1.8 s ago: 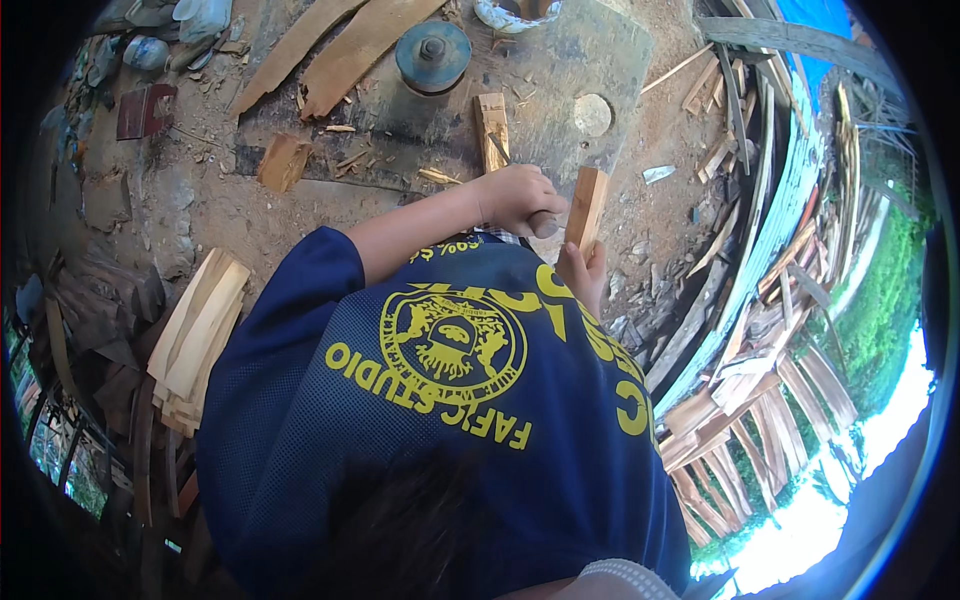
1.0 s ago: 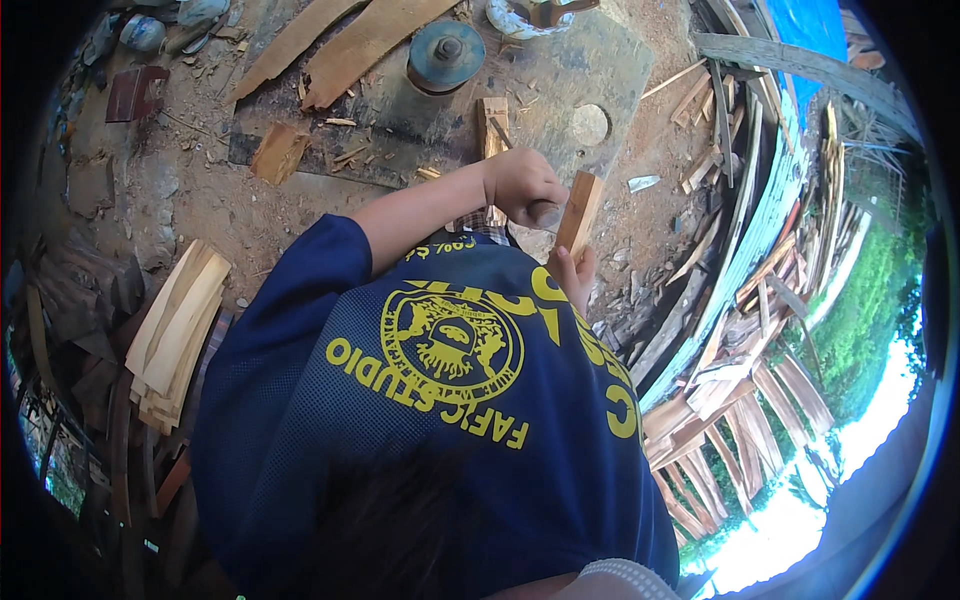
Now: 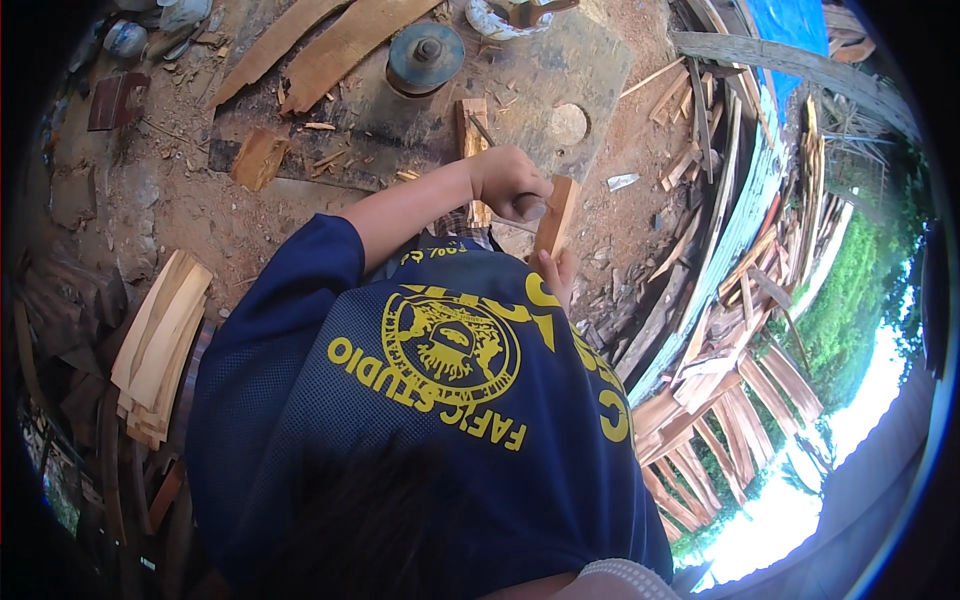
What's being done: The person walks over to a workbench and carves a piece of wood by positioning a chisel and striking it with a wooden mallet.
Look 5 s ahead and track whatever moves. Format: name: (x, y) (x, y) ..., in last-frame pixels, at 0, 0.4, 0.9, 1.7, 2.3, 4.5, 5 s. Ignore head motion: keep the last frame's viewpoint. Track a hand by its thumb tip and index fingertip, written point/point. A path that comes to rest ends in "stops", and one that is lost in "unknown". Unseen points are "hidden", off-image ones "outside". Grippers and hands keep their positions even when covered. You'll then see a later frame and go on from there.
chisel with dark wooden handle: (502, 163) (509, 156) (525, 156) (512, 153) (525, 141) (502, 124) (498, 154)
rectangular wooden block mallet: (555, 220) (495, 230) (570, 166) (560, 169) (610, 228) (557, 191) (615, 228)
partly carved piece of wood: (474, 142) (474, 142) (497, 131) (484, 110) stops
left hand: (527, 213)/(529, 197) (549, 203)/(545, 193) (566, 195)/(570, 185) (543, 186)/(549, 181) (557, 174)/(562, 167) (530, 174)/(534, 166) (512, 208)/(524, 200)
right hand: (547, 250)/(542, 250) (522, 217)/(498, 206) (554, 180)/(548, 174) (554, 187)/(548, 187) (605, 252)/(583, 242) (575, 240)/(566, 238) (609, 231)/(593, 229)

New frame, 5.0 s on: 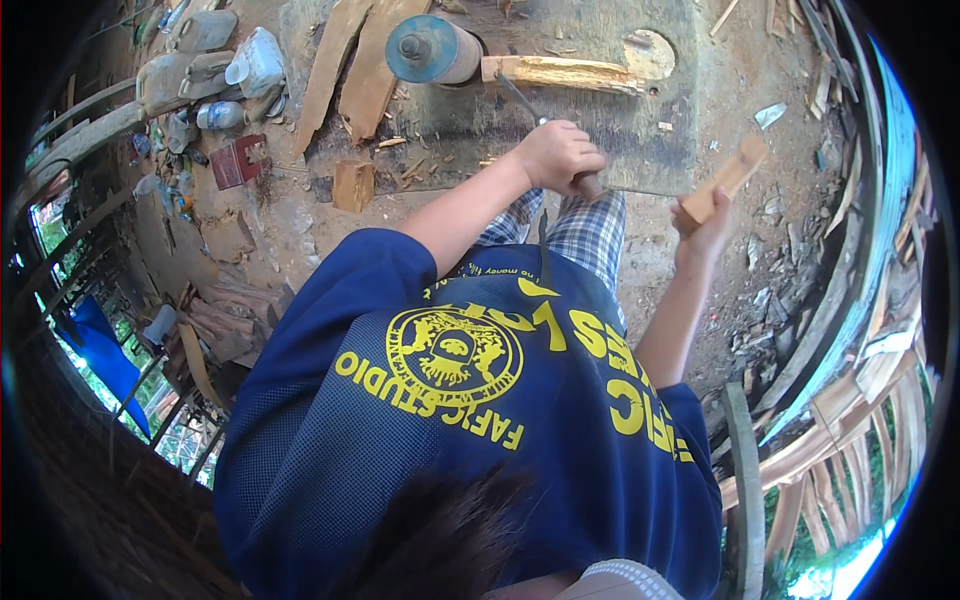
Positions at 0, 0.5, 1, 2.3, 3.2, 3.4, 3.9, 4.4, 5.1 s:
chisel with dark wooden handle: (546, 127) (543, 222) (446, 167) (500, 115) (594, 143) (576, 123) (571, 113) (562, 103) (551, 87)
rectangular wooden block mallet: (723, 181) (603, 46) (590, 36) (659, 80) (651, 82) (649, 91) stops
partly carved piece of wood: (562, 72) (557, 77) (555, 74) (572, 80) (529, 68) stops
left hand: (584, 182)/(591, 171) (560, 222)/(559, 211) (502, 149)/(516, 96) (503, 126)/(486, 69) (615, 167)/(623, 152) (606, 150)/(610, 131) (602, 133)/(601, 116) (598, 125)/(597, 104) (587, 104)/(578, 86)
right hand: (714, 187)/(700, 187) (593, 71)/(622, 68) (582, 64)/(617, 58) (647, 94)/(653, 106) (651, 107)/(638, 115) stops

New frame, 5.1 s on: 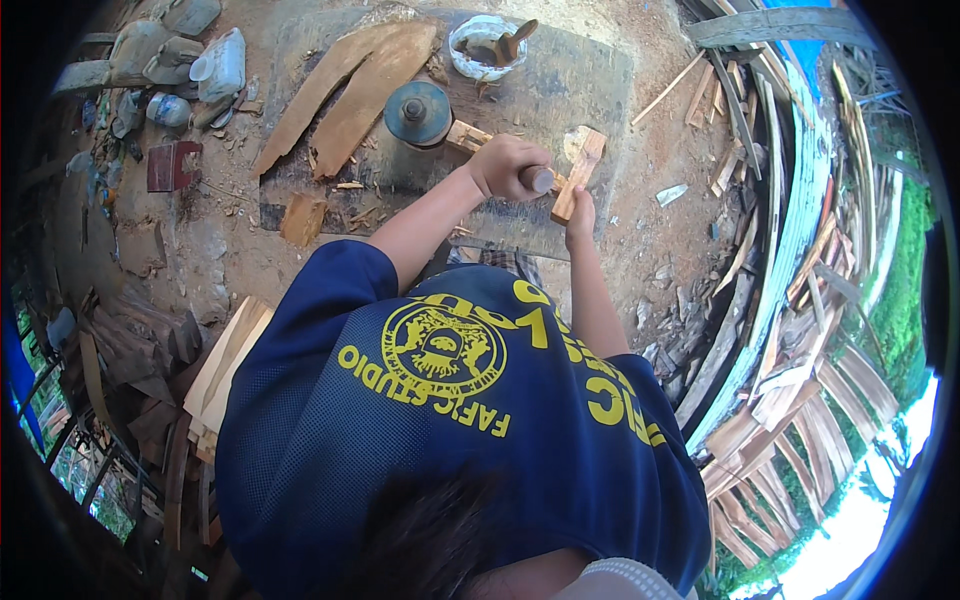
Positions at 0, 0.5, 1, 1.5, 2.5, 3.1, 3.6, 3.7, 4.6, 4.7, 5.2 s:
chisel with dark wooden handle: (519, 167) (515, 155) (508, 154) (532, 151) (538, 146) (561, 145) (554, 153) (557, 149) (552, 163) (552, 164) (538, 164)
rectangular wooden block mallet: (578, 177) (584, 174) (659, 183) (597, 191) (613, 194) (708, 231) (725, 253) (739, 300) (634, 244) (634, 251) (628, 213)
left hand: (542, 182)/(539, 169) (544, 167)/(539, 155) (552, 178)/(543, 166) (560, 175)/(555, 164) (559, 182)/(554, 170) (573, 179)/(571, 167) (569, 184)/(567, 167) (571, 182)/(569, 168) (561, 194)/(562, 185) (562, 195)/(563, 186) (560, 203)/(558, 186)
right hand: (578, 185)/(566, 192) (584, 183)/(573, 193) (655, 217)/(650, 204) (581, 220)/(597, 212) (610, 216)/(606, 215) (683, 240)/(670, 235) (703, 260)/(688, 251) (699, 291)/(691, 278) (626, 248)/(614, 252) (629, 256)/(617, 260) (620, 230)/(616, 232)

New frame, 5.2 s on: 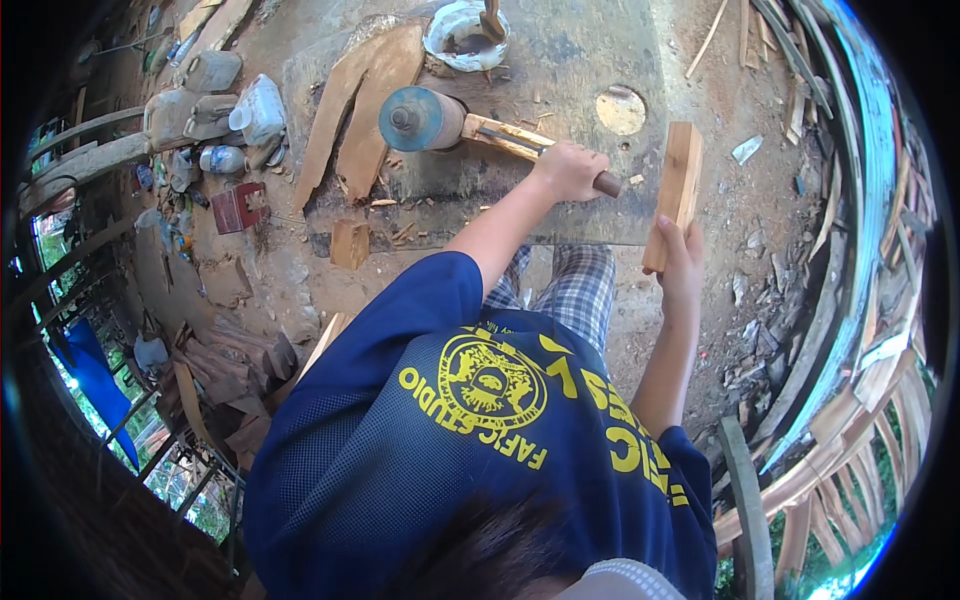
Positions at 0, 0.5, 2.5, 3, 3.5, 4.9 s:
chisel with dark wooden handle: (546, 154) (540, 152) (477, 275) (477, 275) (477, 275) (506, 231)
rectangular wooden block mallet: (674, 195) (680, 253) (642, 205) stops
left hand: (602, 191)/(594, 171) (599, 197)/(609, 155) unknown
right hand: (667, 218)/(666, 220) (670, 272)/(669, 283) outside outside (748, 166)/(741, 128) (535, 237)/(554, 221)

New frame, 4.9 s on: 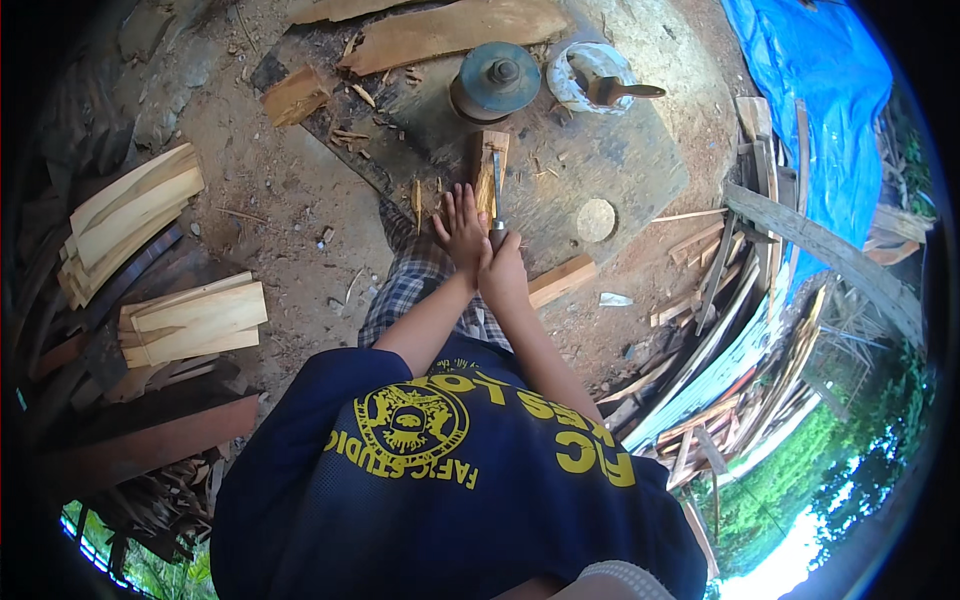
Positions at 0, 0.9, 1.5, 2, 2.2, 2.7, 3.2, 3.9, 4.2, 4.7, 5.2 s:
chisel with dark wooden handle: (498, 222) (500, 204) (502, 212) (499, 204) (573, 122) (526, 190) (508, 190) stops
right hand: (483, 240)/(505, 239) (489, 219)/(499, 222) (490, 226)/(512, 219) (493, 215)/(513, 204) (560, 130)/(571, 132) (518, 205)/(543, 193) (482, 150)/(484, 124) (521, 116)/(523, 108) (493, 138)/(496, 128) (483, 144)/(505, 109) (488, 150)/(491, 135)

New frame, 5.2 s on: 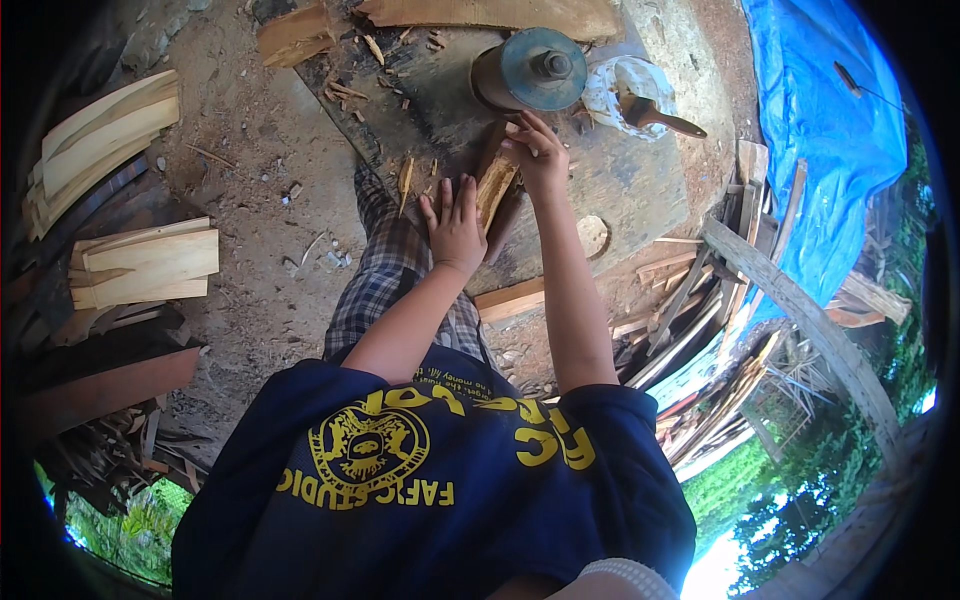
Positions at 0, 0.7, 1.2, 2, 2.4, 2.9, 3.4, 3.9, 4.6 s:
chisel with dark wooden handle: (514, 202) (514, 202) (537, 234) (564, 214) (574, 208) (580, 215) (589, 215) (599, 219) (598, 203)
partly carved piece of wood: (497, 175) (497, 175) (497, 175) (497, 175) (497, 175) (497, 175) (517, 165) (530, 167) (525, 153)
right hand: (506, 144)/(515, 128) (574, 197)/(616, 193) (494, 282)/(522, 262) (532, 260)/(568, 227) (568, 248)/(592, 230) (581, 266)/(596, 251) (598, 268)/(608, 250) (606, 271)/(618, 253) (609, 253)/(617, 234)

